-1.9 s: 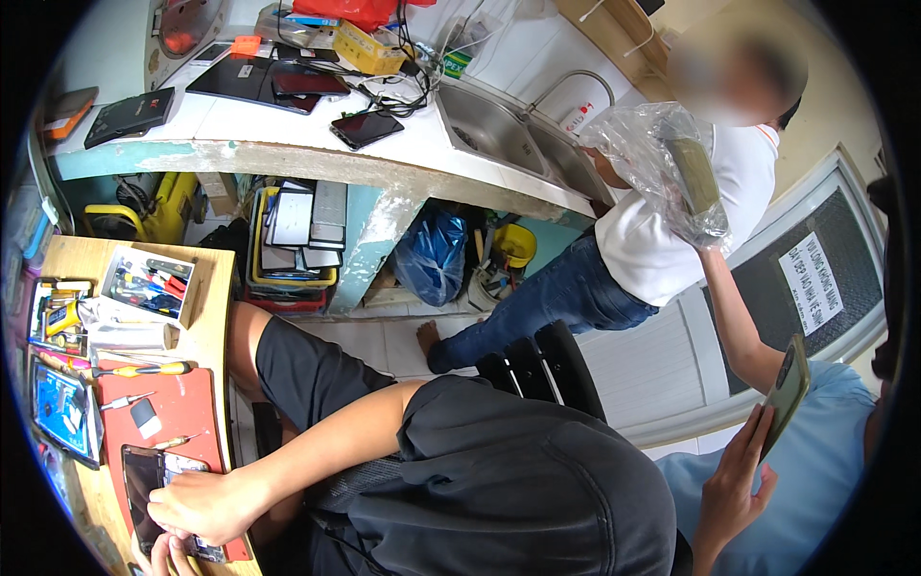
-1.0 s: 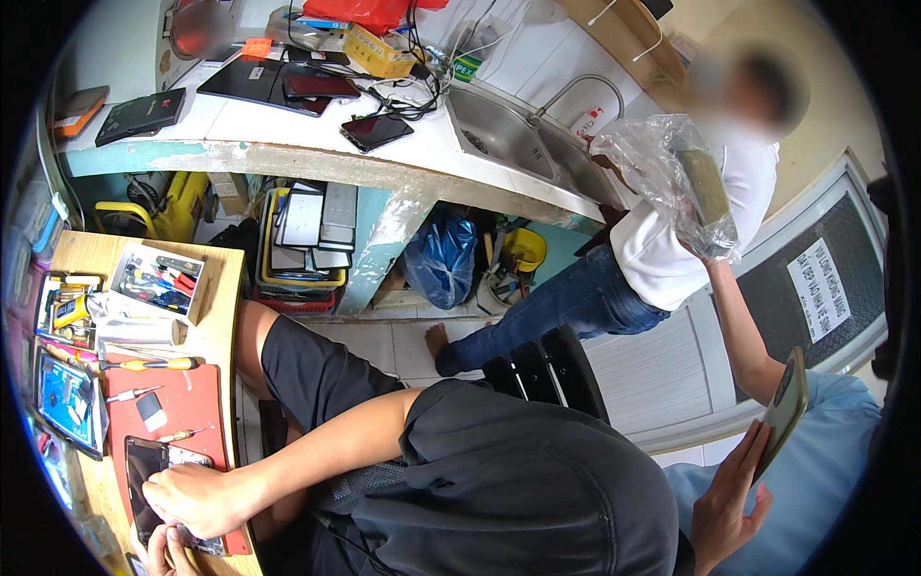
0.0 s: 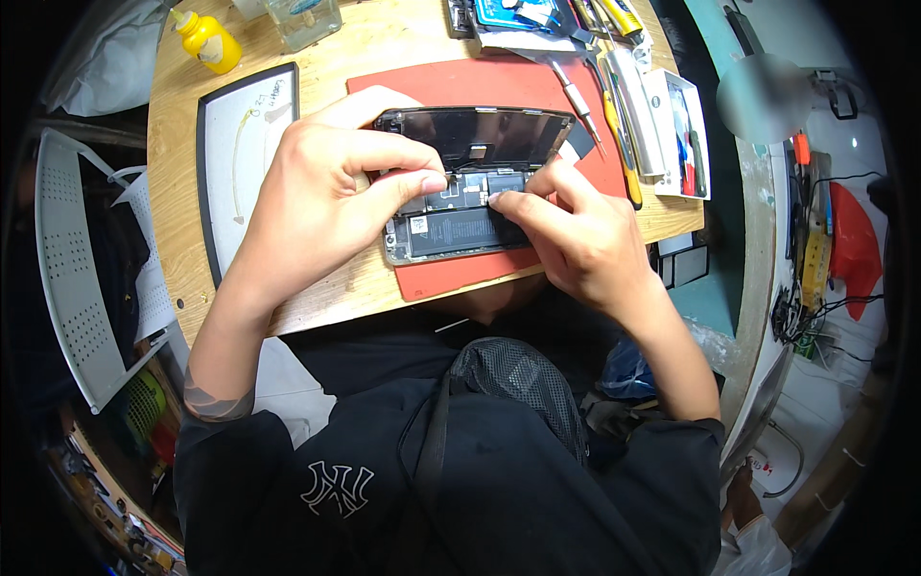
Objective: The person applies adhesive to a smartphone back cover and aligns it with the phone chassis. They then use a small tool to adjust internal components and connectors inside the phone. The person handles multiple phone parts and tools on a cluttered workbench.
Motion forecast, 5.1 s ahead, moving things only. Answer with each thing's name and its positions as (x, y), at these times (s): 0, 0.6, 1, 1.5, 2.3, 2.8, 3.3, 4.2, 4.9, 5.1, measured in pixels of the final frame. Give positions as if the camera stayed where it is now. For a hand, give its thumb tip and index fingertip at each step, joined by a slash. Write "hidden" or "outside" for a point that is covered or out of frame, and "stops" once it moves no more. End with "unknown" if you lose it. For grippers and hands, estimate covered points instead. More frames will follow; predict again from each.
opened smartphone with hinged black screen: (472, 187) (469, 185) (461, 183) (472, 186) (472, 186) (470, 197) (471, 194) (473, 192) (455, 200) (474, 209)
small black precision screwdriver: hidden hidden hidden (536, 251) hidden hidden hidden hidden (647, 186) (496, 13)
small U-shaped metal bracket: hidden hidden hidden hidden hidden hidden hidden hidden (524, 104) (298, 37)
left hand: (423, 186)/(428, 167) (421, 178)/(426, 163) (417, 162)/(423, 148) (420, 168)/(427, 158) (418, 170)/(428, 159) (435, 163)/(446, 154) (430, 161)/(437, 151) (425, 153)/(432, 141) (436, 157)/(441, 151) (426, 185)/(435, 170)
right hand: (530, 222)/(506, 205) (523, 228)/(505, 207) (498, 227)/(490, 210) (511, 247)/(483, 212) (516, 234)/(475, 206) (521, 232)/(484, 202) (508, 240)/(476, 213) (463, 220)/(472, 177) (581, 111)/(580, 90) (422, 17)/(426, 18)

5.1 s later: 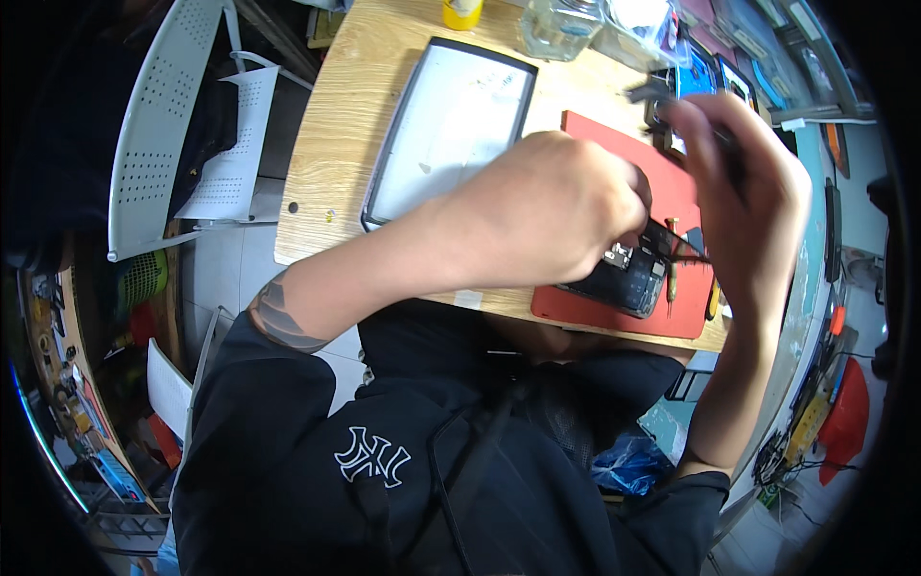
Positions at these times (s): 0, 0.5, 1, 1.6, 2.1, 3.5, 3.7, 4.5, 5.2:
opened smartphone with hinged black screen: (626, 268) (634, 278) (609, 258) (607, 264) (607, 262) (609, 259) (609, 257) (621, 255) (618, 251)
small black precision screwdriver: (725, 151) (722, 230) (713, 286) (699, 286) (697, 285) (698, 284) (699, 279) (709, 295) hidden
small U-shaped metal bracket: (648, 91) (442, 119) stops
left hand: (598, 231)/(611, 224) (613, 271)/(618, 257) (499, 166)/(509, 158) (422, 153)/(423, 141) (416, 156)/(419, 143) (393, 125)/(381, 121) (378, 114)/(361, 116) (635, 213)/(619, 205) (631, 208)/(615, 200)
right hand: (684, 121)/(677, 119) (677, 212)/(685, 178) (677, 253)/(685, 246) (669, 257)/(677, 250) (669, 256)/(674, 251) (668, 252)/(679, 244) (667, 247)/(680, 239) (682, 261)/(697, 241) (636, 293)/(625, 257)

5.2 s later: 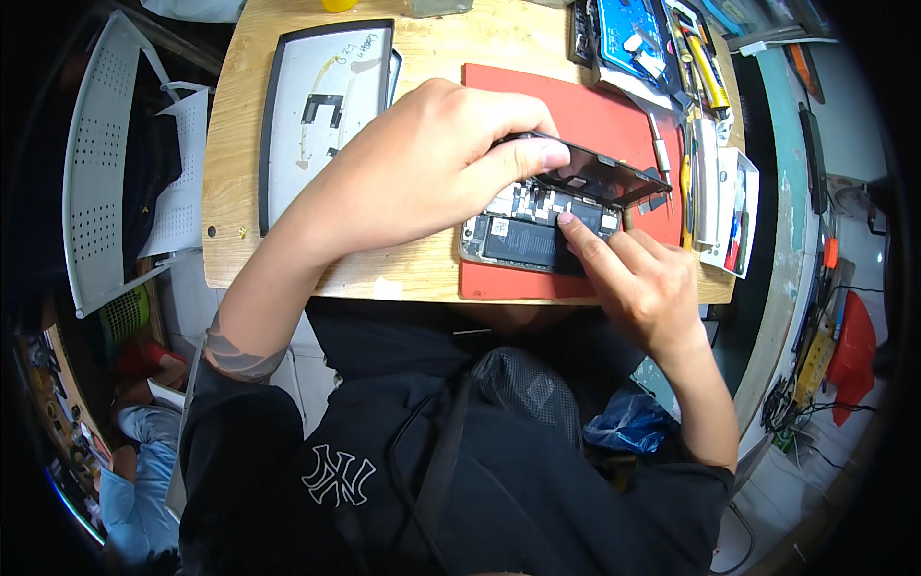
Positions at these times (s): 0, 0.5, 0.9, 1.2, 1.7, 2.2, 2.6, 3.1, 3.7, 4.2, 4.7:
opened smartphone with hinged black screen: (554, 209) (552, 206) (553, 206) (554, 206) (550, 217) (585, 192) (584, 189) (593, 186) (557, 213) (555, 207) (551, 203)
small black precision screwdriver: hidden hidden (619, 280) (597, 283) hidden hidden hidden hidden hidden hidden (616, 270)
left hand: (550, 157)/(536, 152) (547, 152)/(528, 148) (535, 151)/(527, 144) (535, 149)/(531, 144) (554, 162)/(547, 159) (596, 154)/(566, 145) (599, 150)/(567, 141) (602, 154)/(569, 142) (583, 177)/(566, 162) (542, 151)/(534, 142) (542, 152)/(535, 145)
right hand: (591, 252)/(567, 214) (589, 252)/(574, 219) (576, 273)/(572, 216) (566, 266)/(549, 212) (597, 263)/(569, 210) (641, 239)/(615, 207) (645, 213)/(616, 227) (646, 217)/(617, 204) (609, 247)/(581, 198) (605, 256)/(558, 215) (568, 249)/(569, 220)

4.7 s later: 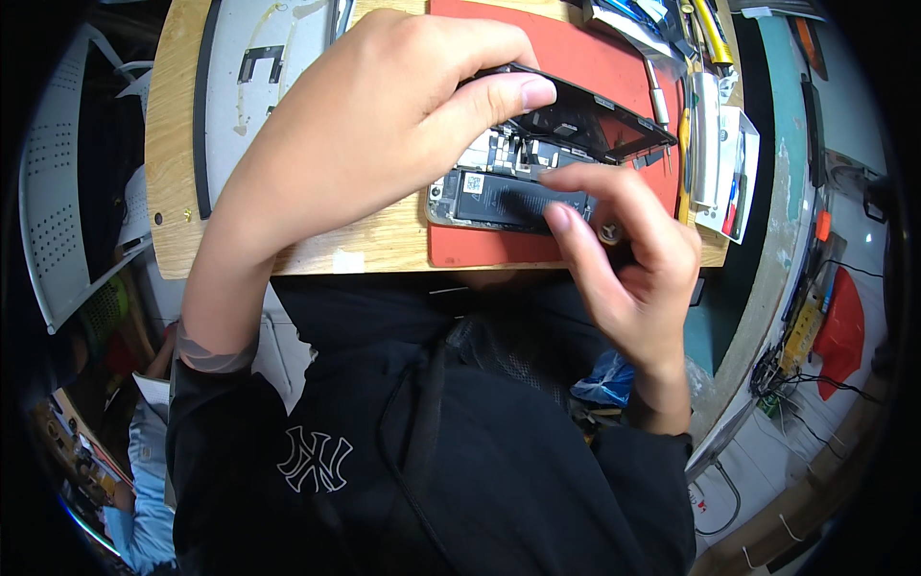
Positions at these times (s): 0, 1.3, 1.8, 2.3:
opened smartphone with hinged black screen: (535, 156) (526, 157) (528, 155) (516, 161)
right hand: (556, 208)/(556, 175) (564, 190)/(510, 159) (575, 184)/(544, 154) (560, 197)/(544, 169)

